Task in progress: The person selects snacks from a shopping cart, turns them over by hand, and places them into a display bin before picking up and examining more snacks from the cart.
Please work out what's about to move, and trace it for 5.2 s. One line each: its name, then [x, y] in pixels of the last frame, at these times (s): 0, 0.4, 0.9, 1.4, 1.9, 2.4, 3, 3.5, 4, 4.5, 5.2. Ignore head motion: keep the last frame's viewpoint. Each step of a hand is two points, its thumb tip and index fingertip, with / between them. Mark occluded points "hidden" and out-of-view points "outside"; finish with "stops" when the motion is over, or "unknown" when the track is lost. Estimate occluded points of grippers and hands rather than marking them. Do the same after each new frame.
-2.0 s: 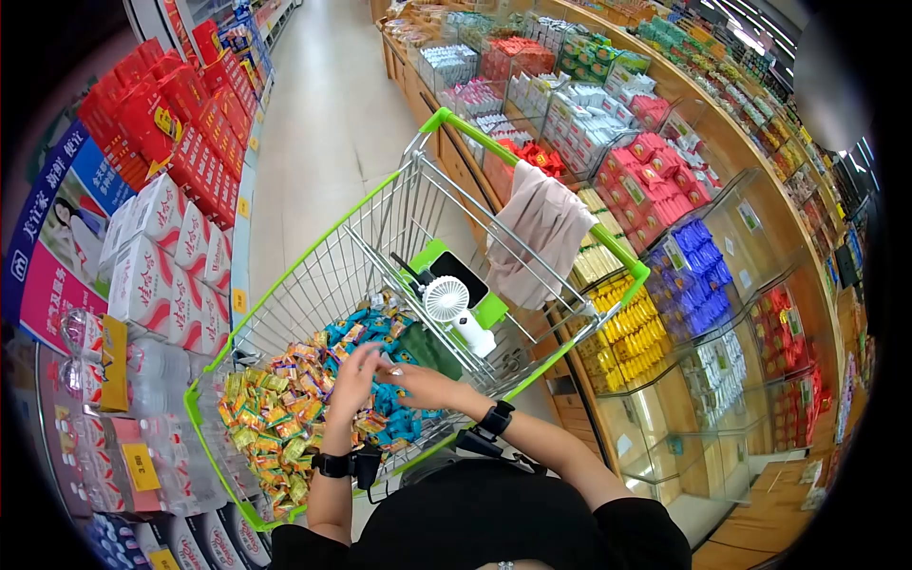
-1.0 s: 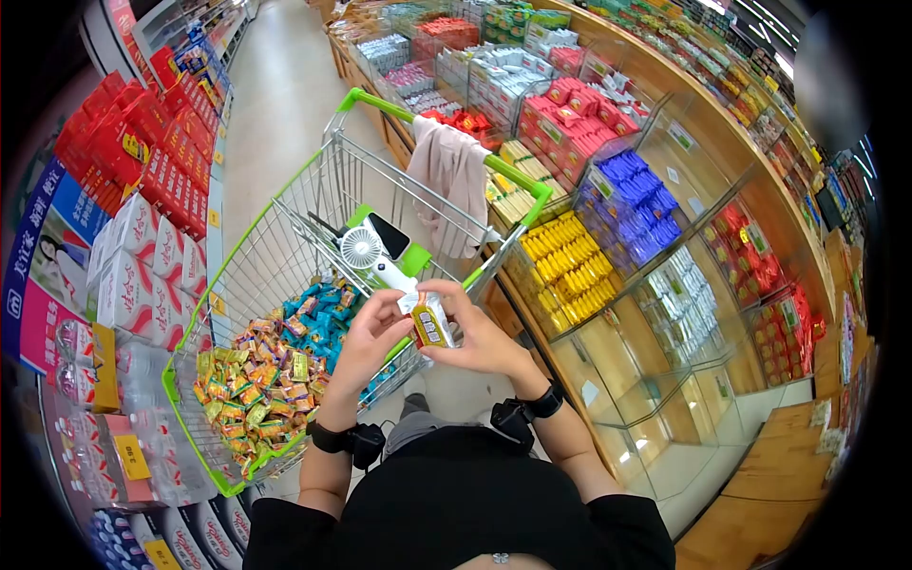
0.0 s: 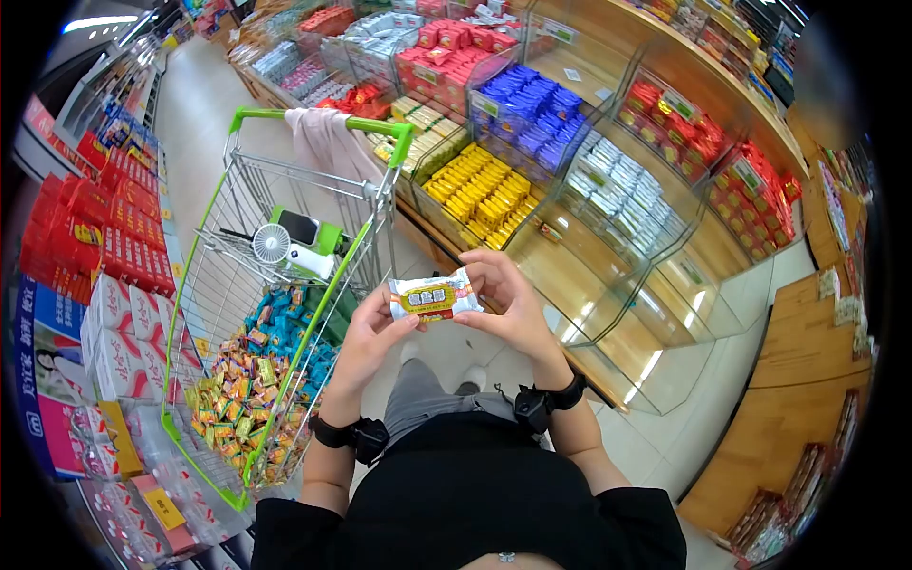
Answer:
white and gold snack packet: [432, 296] [521, 313] [587, 312] [619, 244] [674, 200] [685, 191] [653, 217] [639, 224] hidden hidden hidden
left hand: [417, 316]/[417, 293] [502, 323]/[494, 311] [572, 314]/[572, 302] [603, 240]/[597, 232] [657, 183]/[662, 184] [650, 219]/[646, 221] [644, 224]/[631, 231] [638, 220]/[632, 227] [643, 208]/[638, 212] [646, 202]/[643, 207] [647, 202]/[645, 208]
right hand: [456, 316]/[463, 254] [535, 331]/[540, 298] [594, 329]/[602, 303] [624, 253]/[631, 240] [678, 212]/[689, 206] [686, 199]/[695, 195] [668, 217]/[668, 214] [647, 227]/[649, 225] [636, 235]/[639, 236] [634, 238]/[647, 238] [626, 238]/[641, 240]

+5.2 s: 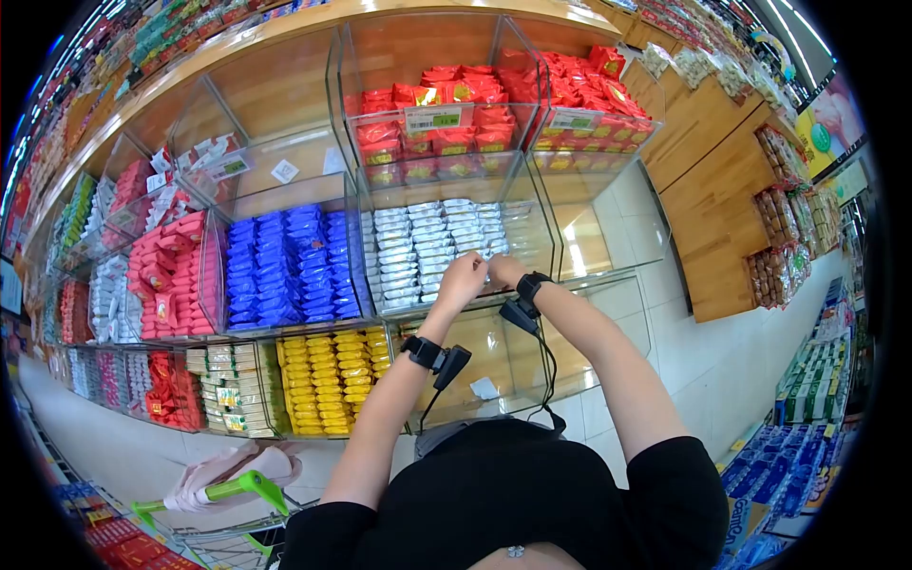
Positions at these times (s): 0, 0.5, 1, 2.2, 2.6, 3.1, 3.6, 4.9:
left hand: [483, 261]/[483, 263] [478, 256]/[479, 256] [469, 250]/[472, 251] [466, 246]/[472, 246] [470, 246]/[475, 245] [465, 238]/[465, 241] [463, 352]/[461, 356] [443, 534]/[443, 529]
right hand: [485, 291]/[499, 273] [486, 288]/[497, 279] [476, 279]/[500, 272] [463, 183]/[466, 200] [468, 198]/[468, 206] [469, 229]/[465, 221] [530, 330]/[523, 326] [458, 534]/[454, 529]

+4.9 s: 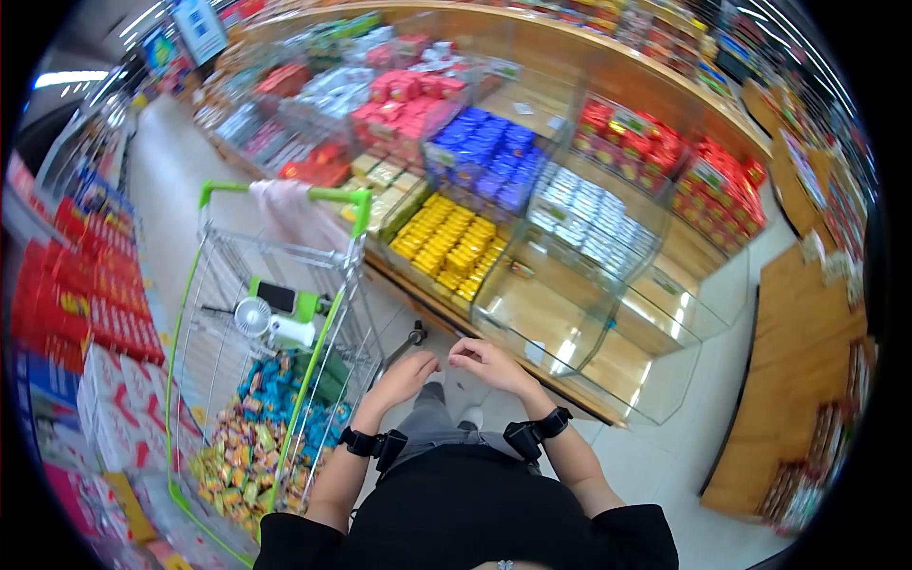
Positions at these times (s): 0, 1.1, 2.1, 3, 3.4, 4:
left hand: [435, 361]/[435, 365] [266, 400]/[275, 405] [248, 374]/[257, 377] [268, 345]/[274, 344] [274, 334]/[276, 332] [277, 333]/[285, 333]
right hand: [454, 356]/[451, 357] [280, 398]/[287, 402] [252, 377]/[256, 376] [296, 376]/[300, 363] [278, 382]/[280, 372] [270, 385]/[271, 377]

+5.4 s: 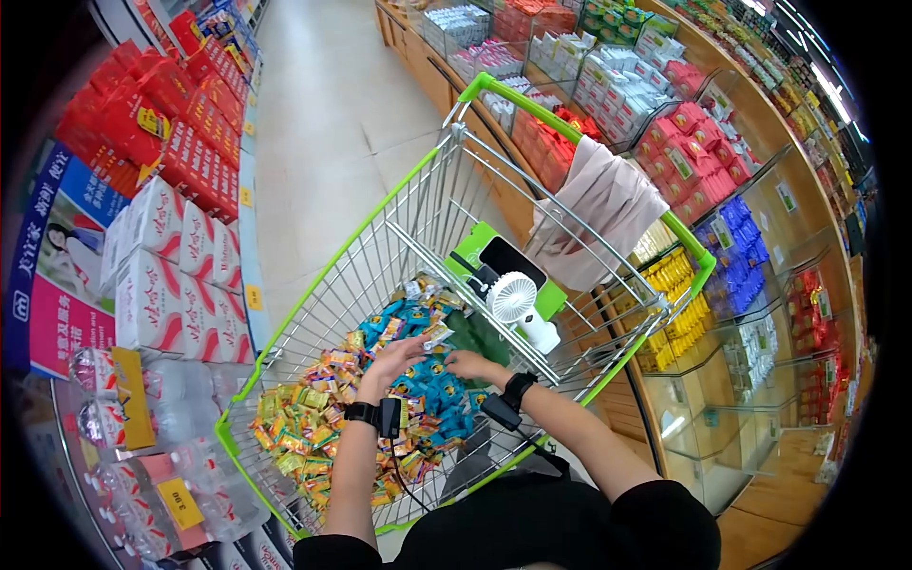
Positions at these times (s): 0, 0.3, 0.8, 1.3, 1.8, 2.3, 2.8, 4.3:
white and gold snack packet: [437, 333] [417, 346] [437, 395] [524, 418] [640, 469] [662, 501] [667, 506] [701, 496]
white and gold snack packet: hidden hidden [448, 409] [484, 473] [479, 436] [471, 433] [439, 427] [618, 543]
left hand: [415, 335]/[427, 333] [389, 361]/[403, 351] [411, 446]/[425, 420] [441, 491]/[461, 480] [473, 437]/[463, 444] [465, 435]/[457, 441] [427, 434]/[421, 445] [608, 540]/[558, 556]
right hand: [445, 368]/[445, 362] [425, 373]/[424, 358] [446, 404]/[429, 375] [551, 419]/[508, 394] [680, 481]/[611, 433] [684, 525]/[632, 470] [668, 538]/[655, 475] [685, 527]/[702, 478]

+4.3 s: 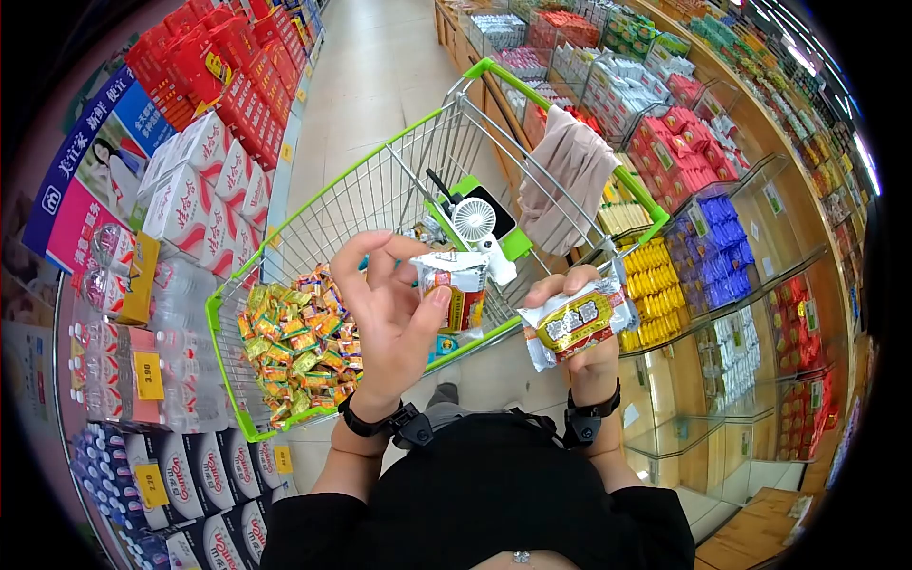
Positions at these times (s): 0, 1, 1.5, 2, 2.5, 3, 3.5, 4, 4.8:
white and gold snack packet: [579, 318] [583, 295] [554, 266] [603, 293] [683, 361] [693, 416] [717, 429] [752, 406] [811, 378]
white and gold snack packet: [453, 292] [484, 276] [533, 294] [591, 320] [675, 379] [683, 427] [709, 435] [745, 408] [807, 381]
left hand: [446, 288]/[378, 228] [491, 306]/[490, 236] [529, 313]/[519, 268] [590, 331]/[581, 286] [663, 397]/[669, 330] [671, 430]/[689, 398] [701, 434]/[719, 410] [739, 404]/[754, 389] [801, 377]/[812, 368]
right hand: [570, 376]/[569, 281] [582, 344]/[567, 256] [548, 295]/[550, 229] [593, 356]/[600, 272] [679, 397]/[697, 350] [688, 447]/[700, 419] [707, 454]/[718, 437] [741, 425]/[751, 415] [805, 387]/[816, 381]

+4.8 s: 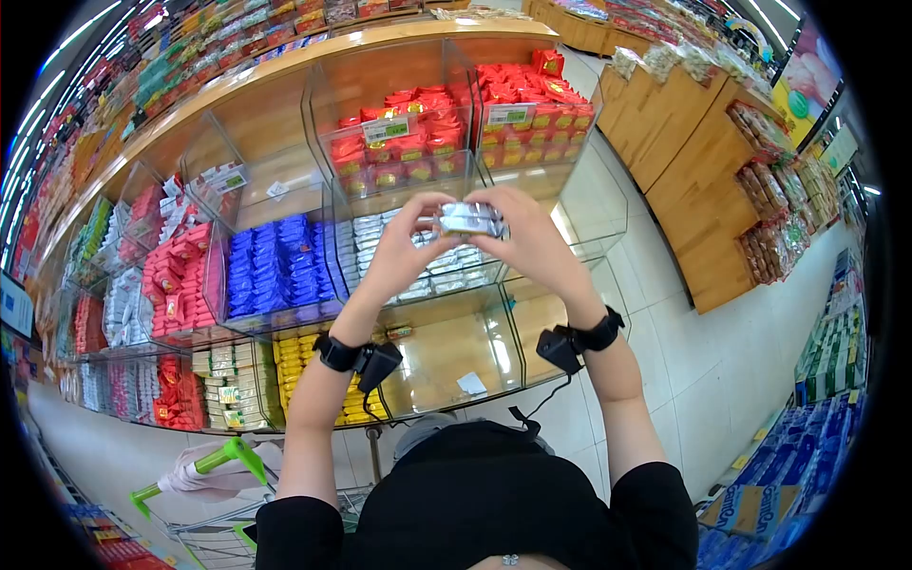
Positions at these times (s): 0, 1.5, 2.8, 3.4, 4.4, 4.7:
left hand: [458, 238]/[452, 199] [425, 224]/[424, 214] [433, 224]/[434, 215] [426, 229]/[427, 221] stops
right hand: [478, 236]/[478, 200] [441, 196]/[445, 196] [448, 201]/[448, 197] [456, 208]/[454, 204] [455, 215]/[453, 207] [448, 218]/[454, 200]

